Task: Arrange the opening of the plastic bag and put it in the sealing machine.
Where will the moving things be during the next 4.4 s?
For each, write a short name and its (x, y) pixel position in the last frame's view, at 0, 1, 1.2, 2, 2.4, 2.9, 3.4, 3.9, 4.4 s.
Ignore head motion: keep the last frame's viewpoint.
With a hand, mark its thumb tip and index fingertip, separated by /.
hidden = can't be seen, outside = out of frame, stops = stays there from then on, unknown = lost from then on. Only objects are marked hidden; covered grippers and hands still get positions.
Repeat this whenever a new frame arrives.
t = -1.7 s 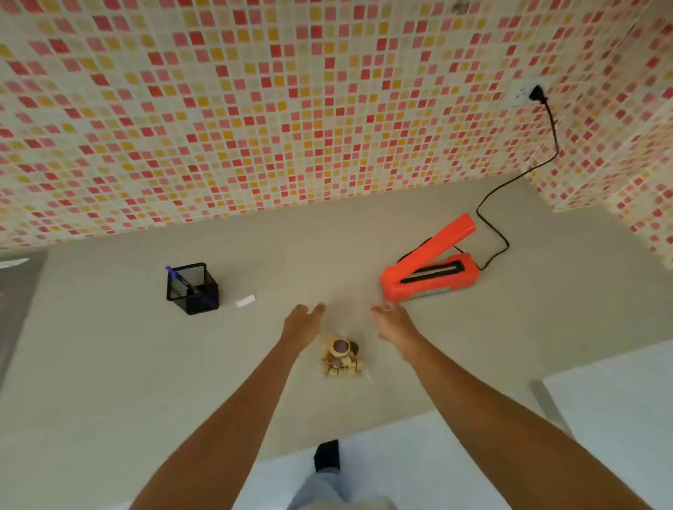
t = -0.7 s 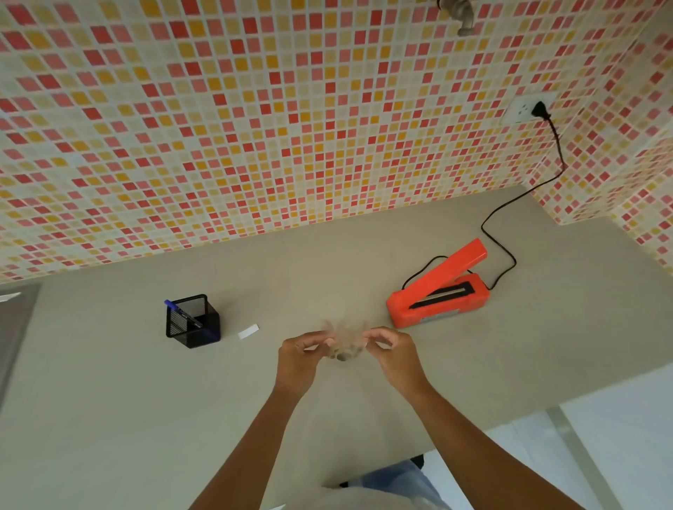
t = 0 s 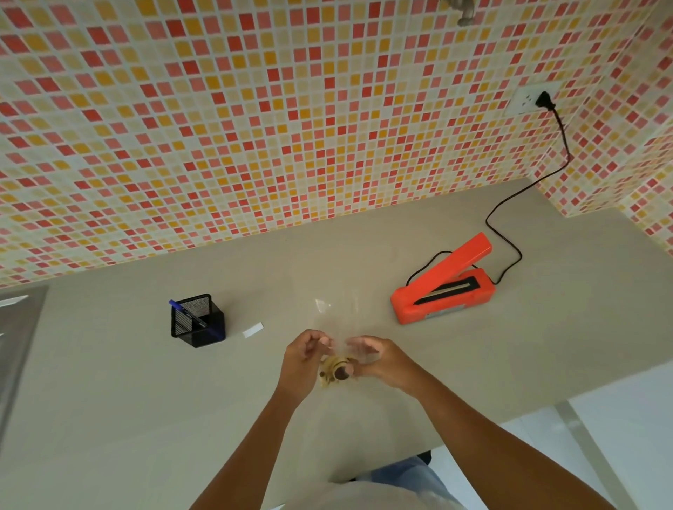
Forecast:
left hand: (324, 340)/(327, 344) (333, 367)/(335, 364) (328, 365)/(332, 366) (330, 361)/(319, 359) (333, 357)/(328, 357) (333, 362)/(325, 358) (332, 361)/(328, 359) (327, 355)/(323, 360) (329, 355)/(328, 360)
right hand: (345, 370)/(346, 345) (345, 366)/(360, 374) (352, 368)/(364, 371) (356, 363)/(358, 360) (342, 350)/(336, 351) (352, 323)/(341, 325) (335, 311)/(318, 326) (350, 289)/(336, 297) (325, 305)/(306, 325)

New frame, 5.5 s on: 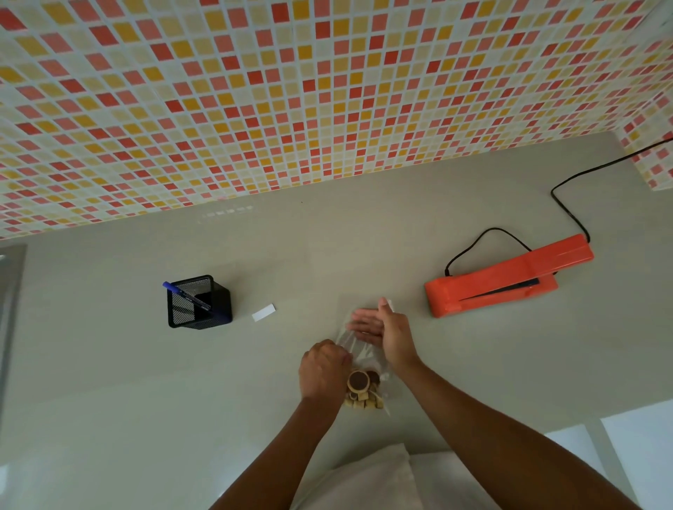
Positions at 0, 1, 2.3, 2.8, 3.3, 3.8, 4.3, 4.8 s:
clear plastic bag of cookies: (364, 361) (360, 362) (528, 373) (528, 347) stops
left hand: (346, 347)/(340, 355) (350, 350)/(332, 339) (520, 366)/(519, 366) (519, 329)/(523, 334) (499, 320)/(508, 321) (492, 316)/(507, 321) (488, 317)/(503, 322) (494, 317)/(511, 322)
right hand: (382, 300)/(355, 315) (370, 354)/(371, 353) (546, 359)/(546, 377) (541, 315)/(550, 341) (543, 310)/(550, 329) (543, 311)/(541, 328) (538, 311)/(535, 324) (542, 311)/(536, 324)

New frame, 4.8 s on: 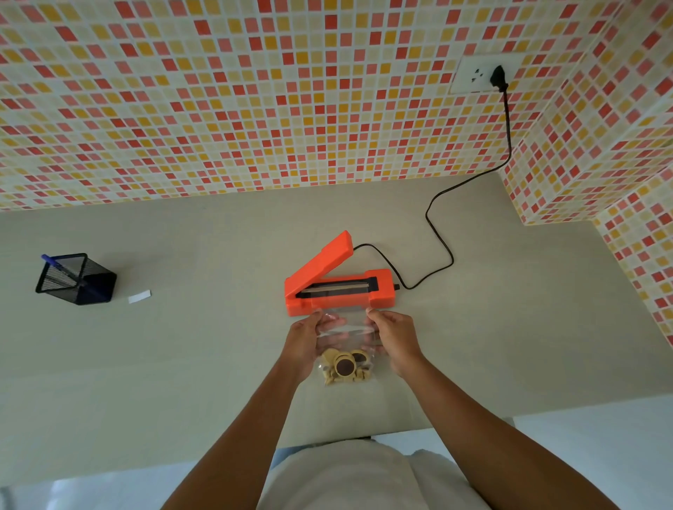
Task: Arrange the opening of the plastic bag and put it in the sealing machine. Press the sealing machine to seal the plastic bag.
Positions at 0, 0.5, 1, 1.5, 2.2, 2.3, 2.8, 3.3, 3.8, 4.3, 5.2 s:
right hand: (368, 313)/(364, 325) (367, 313)/(364, 327) (366, 312)/(365, 329) (379, 270)/(382, 290) (337, 234)/(348, 232) (337, 236)/(349, 234) (350, 239)/(360, 237) (365, 250)/(377, 248) (377, 262)/(388, 263) (378, 268)/(389, 269) (380, 273)/(389, 280)

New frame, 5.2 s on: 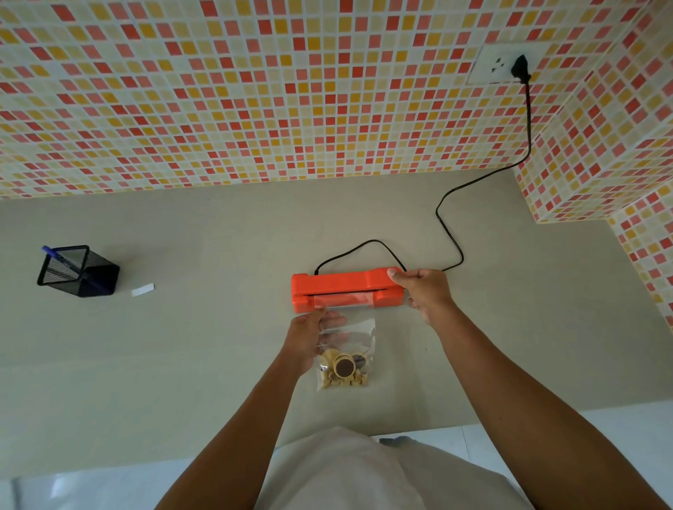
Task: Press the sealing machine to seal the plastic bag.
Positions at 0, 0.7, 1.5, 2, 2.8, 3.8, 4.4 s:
clear plastic bag of cookies: (345, 343) (345, 343) (345, 343) (346, 341) (346, 335) (316, 349) (197, 337)
left hand: (326, 308)/(338, 319) (325, 306)/(339, 317) (326, 304)/(340, 318) (325, 310)/(339, 317) (322, 304)/(335, 309) (293, 326)/(307, 330) (173, 317)/(191, 323)
right hand: (389, 271)/(398, 278) (388, 272)/(398, 280) (386, 257)/(397, 267) (391, 252)/(386, 273) (361, 306)/(359, 305) (341, 342)/(337, 340) (227, 324)/(223, 326)

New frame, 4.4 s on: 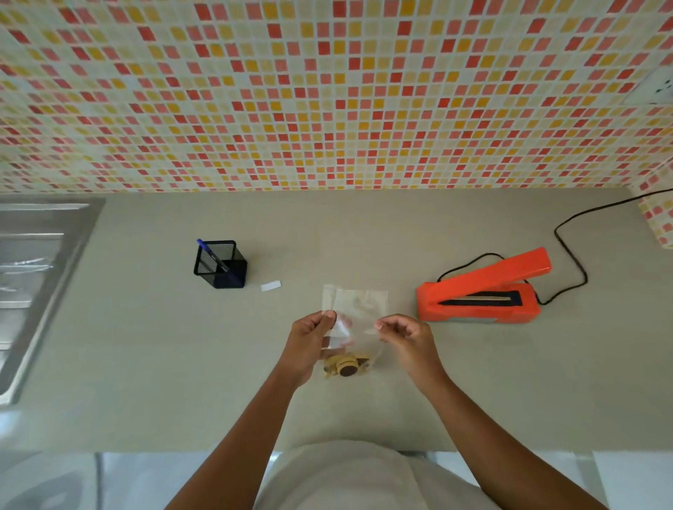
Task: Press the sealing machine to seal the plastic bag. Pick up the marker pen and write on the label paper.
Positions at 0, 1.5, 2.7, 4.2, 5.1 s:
clear plastic bag of cookies: (352, 336) (334, 323) stops
blue and black marker pen: (212, 256) (212, 256) (211, 255) (247, 251) (292, 285)
left hand: (334, 315)/(347, 323) (313, 306)/(307, 298) (187, 249)/(186, 245) (195, 260)/(195, 270) (219, 315)/(224, 310)
right hand: (378, 326)/(375, 328) (352, 306)/(362, 291) (231, 279)/(225, 279) (213, 241)/(205, 254) (268, 272)/(259, 289)

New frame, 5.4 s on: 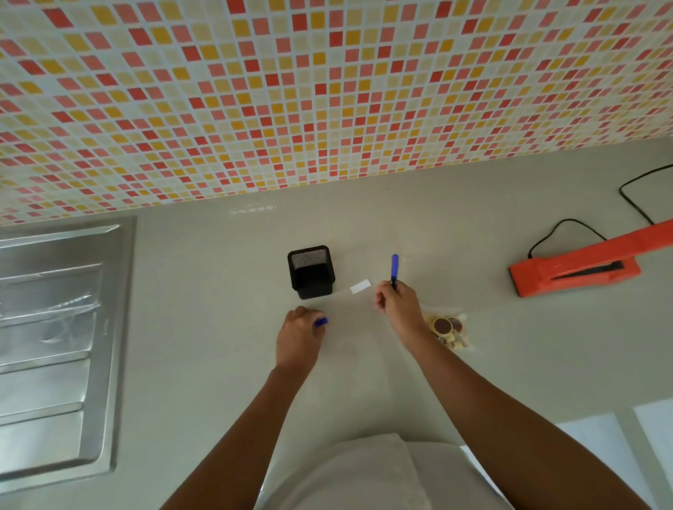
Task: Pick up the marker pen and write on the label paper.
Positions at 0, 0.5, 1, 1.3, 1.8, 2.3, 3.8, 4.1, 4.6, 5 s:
blue and black marker pen: (394, 278) (382, 272) (388, 276) (384, 275) (387, 275) (380, 299) (380, 303) stops
small blue marker cap: (321, 322) (316, 312) (310, 302) stops
left hand: (322, 327)/(323, 320) (348, 317)/(350, 312) (354, 306)/(361, 295) (358, 300)/(360, 295) (361, 303)/(361, 299) (359, 322)/(359, 326) (358, 322)/(356, 320) (355, 320)/(355, 319) stops
right hand: (385, 285)/(378, 297) (377, 278)/(378, 293) (382, 283)/(380, 287) (376, 284)/(376, 282) (367, 293)/(371, 286) (373, 310)/(378, 317) (362, 299)/(371, 321) stops

